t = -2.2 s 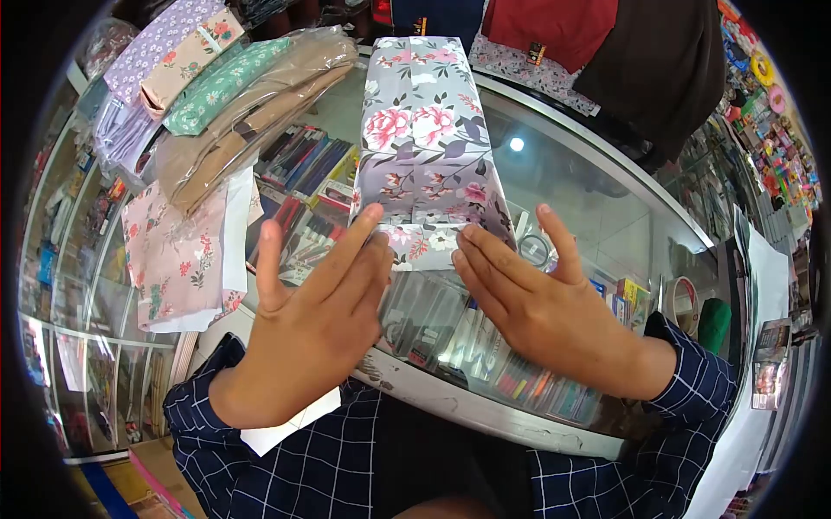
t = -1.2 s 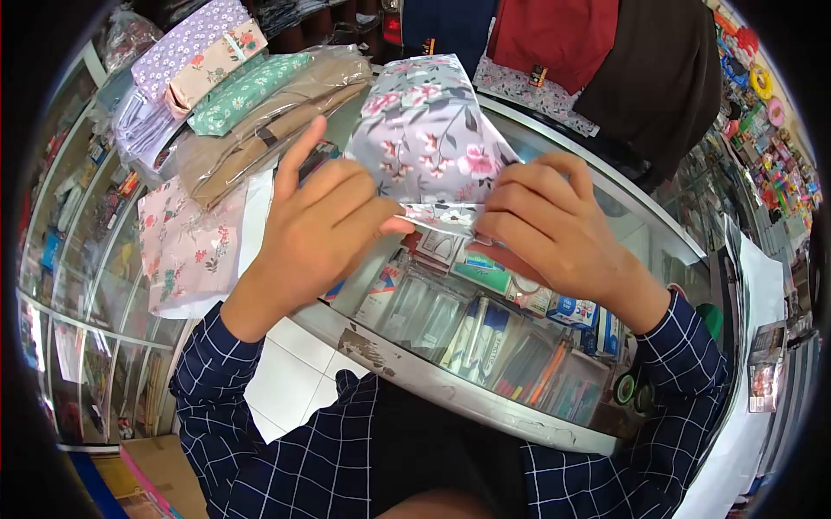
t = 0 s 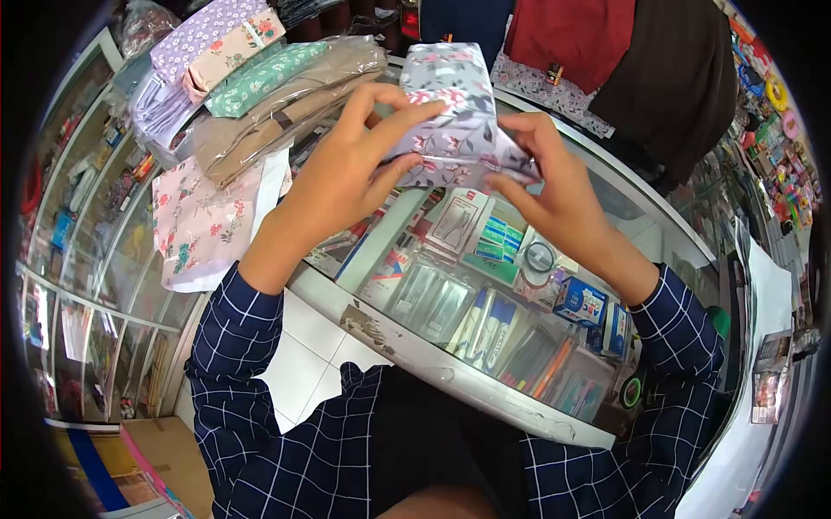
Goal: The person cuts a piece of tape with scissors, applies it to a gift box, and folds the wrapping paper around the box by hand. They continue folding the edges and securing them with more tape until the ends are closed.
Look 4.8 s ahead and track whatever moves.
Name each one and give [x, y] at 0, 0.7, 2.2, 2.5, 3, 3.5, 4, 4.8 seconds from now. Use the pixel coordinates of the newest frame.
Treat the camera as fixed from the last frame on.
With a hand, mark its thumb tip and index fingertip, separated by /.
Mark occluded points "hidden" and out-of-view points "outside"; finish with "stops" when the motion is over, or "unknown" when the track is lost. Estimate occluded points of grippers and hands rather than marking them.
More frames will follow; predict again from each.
gift box in grey floral wrapping paper: [451, 114] [458, 150] [474, 140] [472, 139] [467, 142] [464, 153] [451, 148] [458, 161]
left hand: [413, 162]/[428, 119] [450, 173]/[473, 121] [434, 168]/[487, 157] [448, 181]/[491, 150] [455, 177]/[493, 153] [427, 175]/[484, 152] [427, 158]/[449, 136] [421, 211]/[399, 131]
right hand: [488, 185]/[499, 127] [490, 180]/[485, 135] [518, 171]/[512, 146] [517, 182]/[517, 165] [503, 212]/[496, 189] [504, 189]/[506, 164] [487, 189]/[519, 110] [488, 142]/[457, 66]

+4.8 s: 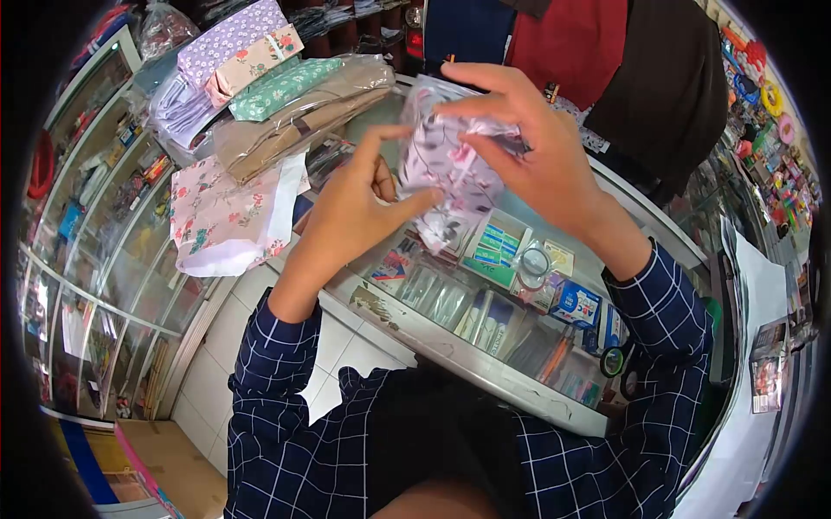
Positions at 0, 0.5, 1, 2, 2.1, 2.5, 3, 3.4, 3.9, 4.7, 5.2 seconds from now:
gift box in grey floral wrapping paper: [452, 156] [469, 158] [473, 156] [472, 156] [473, 155] [481, 150] [476, 145] [472, 145] [475, 153] [470, 155] [469, 156]
left hand: [422, 202]/[405, 135] [444, 188]/[472, 155] [447, 186]/[475, 160] [452, 185]/[474, 169] [447, 182]/[467, 167] [458, 186]/[482, 160] [457, 193]/[480, 166] [463, 192]/[479, 170] [439, 194]/[473, 176] [450, 212]/[465, 192] [449, 198]/[472, 158]
right hand: [475, 138]/[449, 78] [482, 188]/[473, 146] [500, 188]/[482, 162] [485, 194]/[470, 168] [484, 192]/[469, 161] [503, 198]/[487, 175] [496, 203]/[487, 179] [491, 201]/[490, 180] [491, 234]/[491, 215] [491, 244]/[497, 203] [496, 197]/[496, 170]

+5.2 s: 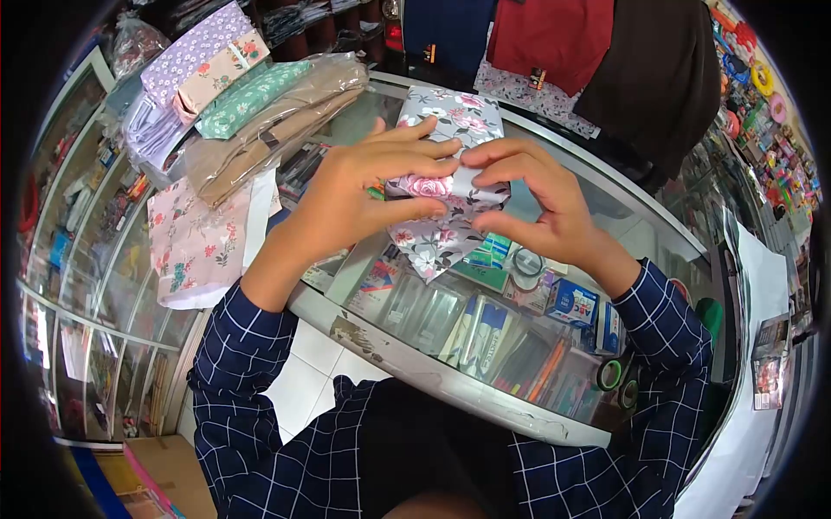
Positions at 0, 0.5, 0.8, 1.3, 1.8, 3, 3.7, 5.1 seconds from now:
gift box in grey floral wrapping paper: [448, 169] [415, 153] [405, 145] [404, 147] [413, 145] [416, 146] [427, 149] [449, 179]
roll of white tape: [678, 291] [678, 291] [678, 291] [678, 291] hidden hidden hidden [690, 366]
left hand: [429, 215]/[452, 170] [388, 199]/[379, 146] [370, 214]/[371, 137] [393, 210]/[372, 151] [401, 208]/[381, 155] [398, 215]/[396, 149] [409, 202]/[410, 123] [475, 430]/[462, 428]
right hand: [482, 216]/[480, 185] [458, 215]/[473, 146] [437, 213]/[445, 130] [475, 236]/[451, 142] [436, 226]/[442, 149] [432, 214]/[449, 145] [441, 189]/[458, 137] [671, 361]/[675, 351]

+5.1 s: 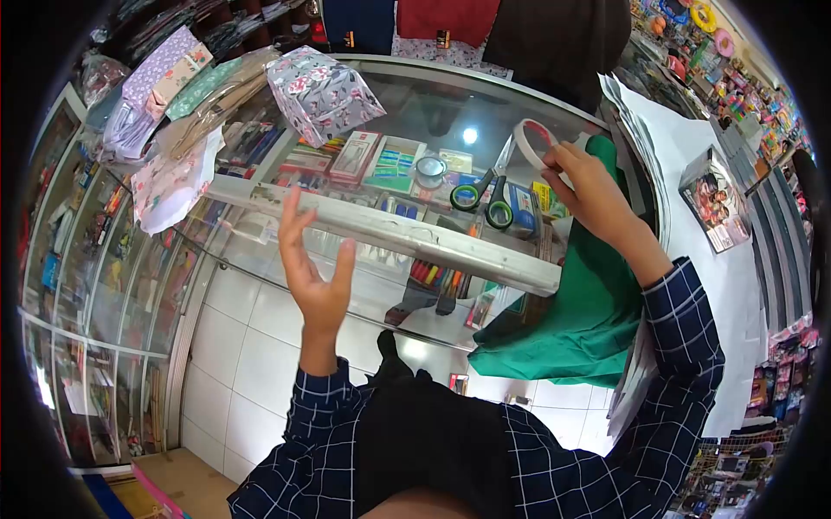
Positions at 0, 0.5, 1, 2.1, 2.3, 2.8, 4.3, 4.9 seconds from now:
roll of white tape: [538, 147] [418, 323] [308, 205] [381, 135] [368, 146] [306, 302] [296, 298] [298, 309]
left hand: [349, 241]/[316, 208] [396, 353]/[369, 304] [173, 516]/[175, 498] [301, 324]/[289, 311] [345, 272]/[324, 242] [323, 311]/[312, 306] [325, 339]/[311, 314] [328, 341]/[314, 339]
right hand: [549, 178]/[549, 168] [491, 336]/[474, 329] [375, 441]/[395, 416] [414, 195]/[415, 165] [409, 210]/[401, 202] [360, 289]/[336, 286] [344, 321]/[341, 286] [332, 343]/[324, 320]

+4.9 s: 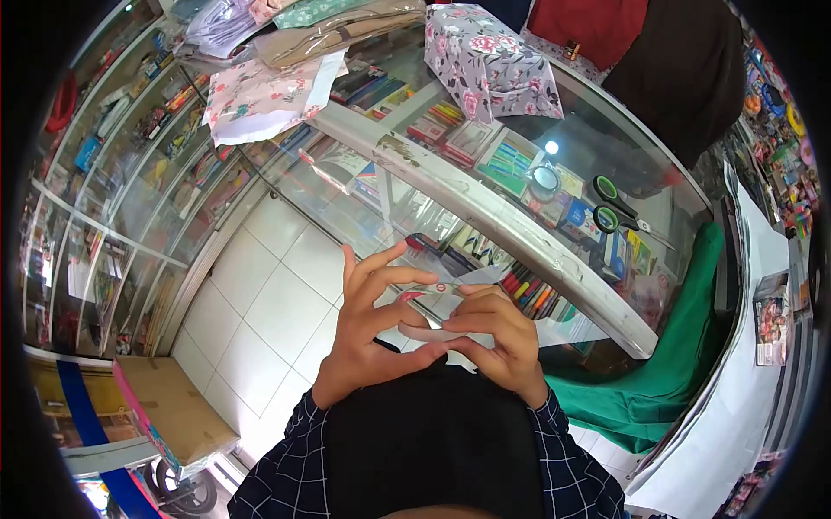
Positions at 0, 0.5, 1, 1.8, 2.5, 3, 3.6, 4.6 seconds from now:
roll of white tape: [439, 313] [436, 327] [451, 338] [469, 341] [447, 350] [466, 299] [466, 356] [477, 369]
left hand: [432, 343]/[417, 338] [426, 354]/[423, 349] [436, 367]/[438, 345] [456, 373]/[466, 353] [461, 373]/[468, 351] [462, 342]/[456, 306] [451, 366]/[459, 332] [460, 382]/[454, 359]
right hand: [442, 350]/[447, 324] [446, 354]/[447, 330] [480, 351]/[486, 325] [495, 367]/[505, 343] [479, 358]/[485, 335] [445, 354]/[459, 338] [466, 367]/[472, 325] [469, 396]/[483, 354]

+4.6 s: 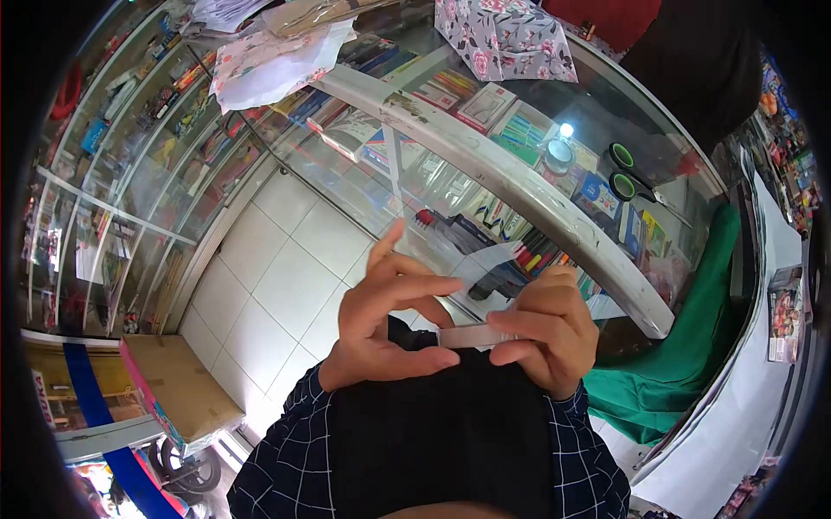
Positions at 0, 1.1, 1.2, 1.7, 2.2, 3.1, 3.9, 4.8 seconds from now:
roll of white tape: [484, 324] [483, 301] [483, 302] [481, 308] [499, 314] [500, 314] [496, 314] [477, 310]
left hand: [466, 348]/[460, 322] [433, 327]/[438, 344] [434, 328]/[446, 343] [430, 331]/[451, 349] [469, 336]/[492, 337] [457, 328]/[499, 297] [454, 343]/[481, 349] [445, 334]/[477, 332]
right hand: [475, 364]/[492, 316] [464, 355]/[461, 314] [466, 351]/[463, 310] [464, 352]/[460, 314] [486, 341]/[485, 301] [486, 344]/[483, 311] [483, 337]/[481, 305] [463, 328]/[460, 293]

